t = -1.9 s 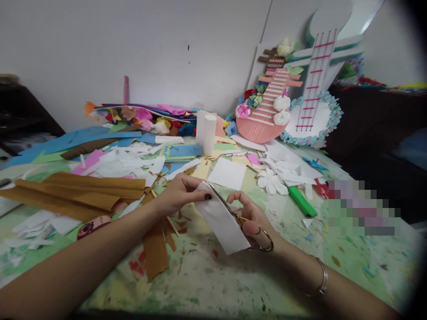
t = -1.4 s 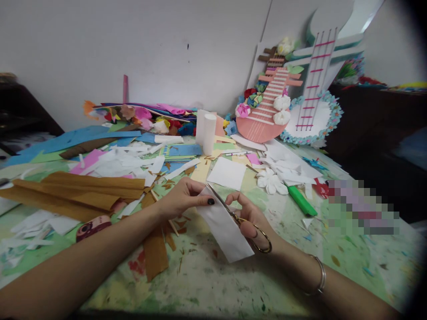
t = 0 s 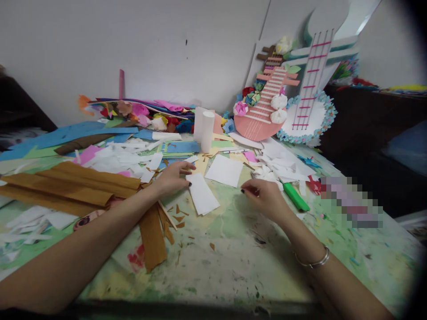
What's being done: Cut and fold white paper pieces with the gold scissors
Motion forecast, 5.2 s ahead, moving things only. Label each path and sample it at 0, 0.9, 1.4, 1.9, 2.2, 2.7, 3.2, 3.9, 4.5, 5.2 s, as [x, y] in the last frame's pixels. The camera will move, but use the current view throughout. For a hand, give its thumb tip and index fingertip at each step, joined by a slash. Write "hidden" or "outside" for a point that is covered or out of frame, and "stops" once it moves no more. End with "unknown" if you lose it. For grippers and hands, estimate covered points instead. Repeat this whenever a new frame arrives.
gold scissors: [261, 189] [268, 195] stops
folded white paper strip: [202, 194] [202, 197] [206, 198] [208, 202] [207, 202] [208, 203] [204, 201] [194, 193] [182, 185] [182, 185]
thin white paper sheet: [224, 170] [224, 170] [224, 170] [224, 170] [224, 170] [224, 170] [224, 170] [225, 171] [222, 190] [218, 196]
stack of white paper squares: [224, 172] [224, 172] [224, 172] [224, 172] [224, 172] [224, 172] [224, 172] [226, 172] [224, 191] [222, 201]
left hand: [191, 184]/[194, 172] [191, 201]/[195, 201] [198, 199]/[196, 200] [198, 205]/[201, 207] [199, 198]/[201, 201] [198, 202]/[203, 207] [203, 191]/[207, 187] [194, 179]/[190, 169] [207, 214]/[211, 213] [207, 221]/[207, 223]
right hand: [247, 191]/[241, 192] [223, 228]/[209, 219] [230, 210]/[219, 211] [228, 211]/[218, 210] [228, 211]/[218, 210] [229, 211]/[219, 211] [243, 193]/[236, 189] [239, 187]/[231, 184] [216, 213]/[207, 213] [243, 200]/[241, 201]

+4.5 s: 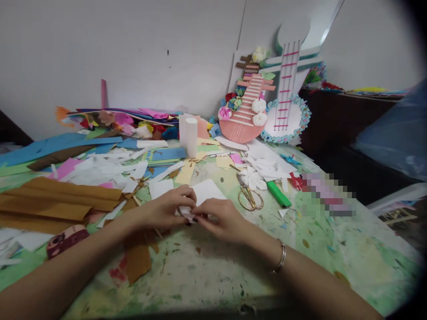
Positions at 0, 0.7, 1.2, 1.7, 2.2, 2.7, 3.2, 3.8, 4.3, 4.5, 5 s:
stack of white paper squares: [204, 195] [203, 204] [204, 204] [203, 204] [200, 211] stops
left hand: [192, 218]/[195, 217] [192, 225]/[192, 227] [190, 227]/[190, 227] [193, 224]/[192, 230] [190, 215]/[193, 218] [184, 196]/[184, 197] [186, 195]/[185, 194] [188, 198]/[188, 196] [195, 198]/[191, 194] [195, 195]/[192, 191] [191, 193]/[195, 185]
right hand: [199, 217]/[191, 217] [229, 201]/[227, 202] [232, 203]/[230, 205] [231, 203]/[229, 204] [232, 199]/[229, 198] [222, 192]/[222, 195] [221, 191]/[223, 194] [219, 189]/[222, 191] [218, 189]/[220, 190] [218, 187]/[221, 188] [219, 184]/[222, 184]

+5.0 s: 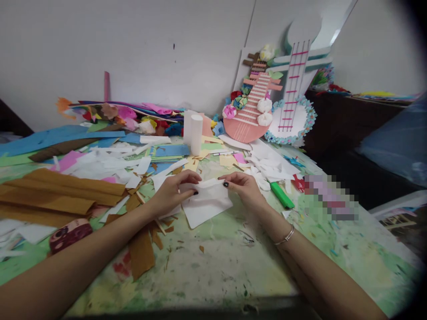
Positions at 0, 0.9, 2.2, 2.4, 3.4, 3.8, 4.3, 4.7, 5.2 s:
thin white paper sheet: [209, 189] [213, 189] [204, 211] [201, 219] [207, 212] [207, 214] stops
left hand: [195, 191]/[199, 183] [196, 188]/[196, 189] [209, 204]/[214, 198] [216, 206]/[201, 215] [212, 202]/[197, 214] [212, 203]/[197, 215] [212, 200]/[213, 192] [213, 199]/[213, 201] [209, 192]/[206, 192]
right hand: [225, 183]/[227, 183] [231, 181]/[234, 182] [224, 191]/[228, 183] [221, 193]/[224, 184] [222, 192]/[226, 192] [223, 191]/[228, 193] [220, 196]/[226, 198] [220, 198]/[223, 192] [219, 200]/[223, 190]

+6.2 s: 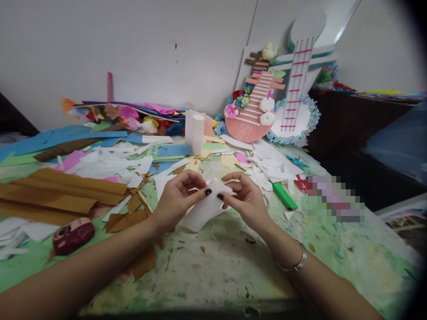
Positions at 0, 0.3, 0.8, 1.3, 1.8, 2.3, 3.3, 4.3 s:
thin white paper sheet: [206, 207] [208, 204] [208, 205] [211, 204] [213, 208] [214, 222] [210, 213] [203, 201]
left hand: [209, 190]/[204, 186] [210, 193]/[205, 193] [209, 193]/[204, 193] [213, 196]/[209, 193] [213, 198]/[209, 193] [214, 196]/[214, 198] [206, 186]/[203, 190] [196, 178]/[193, 179]
right hand: [220, 195]/[224, 182] [223, 192]/[227, 181] [224, 193]/[226, 182] [224, 192]/[229, 188] [222, 194]/[223, 195] [217, 199]/[221, 206] [211, 194]/[213, 193] [201, 195]/[205, 194]

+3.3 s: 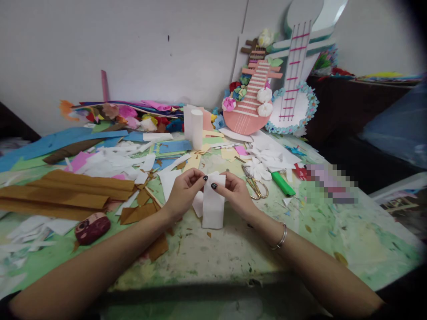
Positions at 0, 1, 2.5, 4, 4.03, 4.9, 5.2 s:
thin white paper sheet: [213, 202] [207, 192] [204, 181] [198, 184] [198, 184] [200, 178] [201, 179]
left hand: [209, 178]/[206, 182] [199, 171]/[196, 172] [202, 172]/[198, 183] [196, 174]/[195, 177] [196, 174]/[195, 177] [198, 169]/[195, 176] [200, 171]/[196, 181]
right hand: [214, 185]/[215, 184] [205, 187]/[208, 185] [207, 190]/[211, 189] [215, 198]/[210, 175] [215, 198]/[210, 175] [210, 192]/[213, 177] [207, 194]/[208, 187]

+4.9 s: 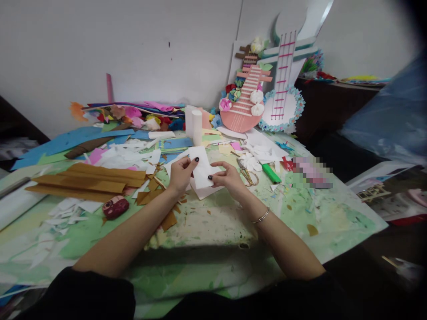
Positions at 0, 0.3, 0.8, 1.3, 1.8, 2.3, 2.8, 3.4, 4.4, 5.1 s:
thin white paper sheet: [201, 167] [202, 168] [207, 173] [210, 173] [211, 174] [210, 174] [207, 166] [212, 166] [204, 165] [204, 165]
left hand: [199, 159]/[197, 166] [201, 160]/[198, 169] [208, 167]/[202, 176] [203, 161]/[206, 168] [208, 170]/[208, 170] [210, 173]/[209, 171] [202, 167]/[201, 169] [202, 166]/[202, 163] [199, 163]/[191, 148] [194, 160]/[191, 159]
right hand: [209, 177]/[212, 167] [207, 178]/[207, 174] [211, 172]/[210, 172] [214, 171]/[213, 170] [212, 171]/[212, 171] [213, 172]/[213, 170] [205, 180]/[209, 164] [218, 167]/[217, 167] [213, 175]/[215, 175] [219, 167]/[221, 167]

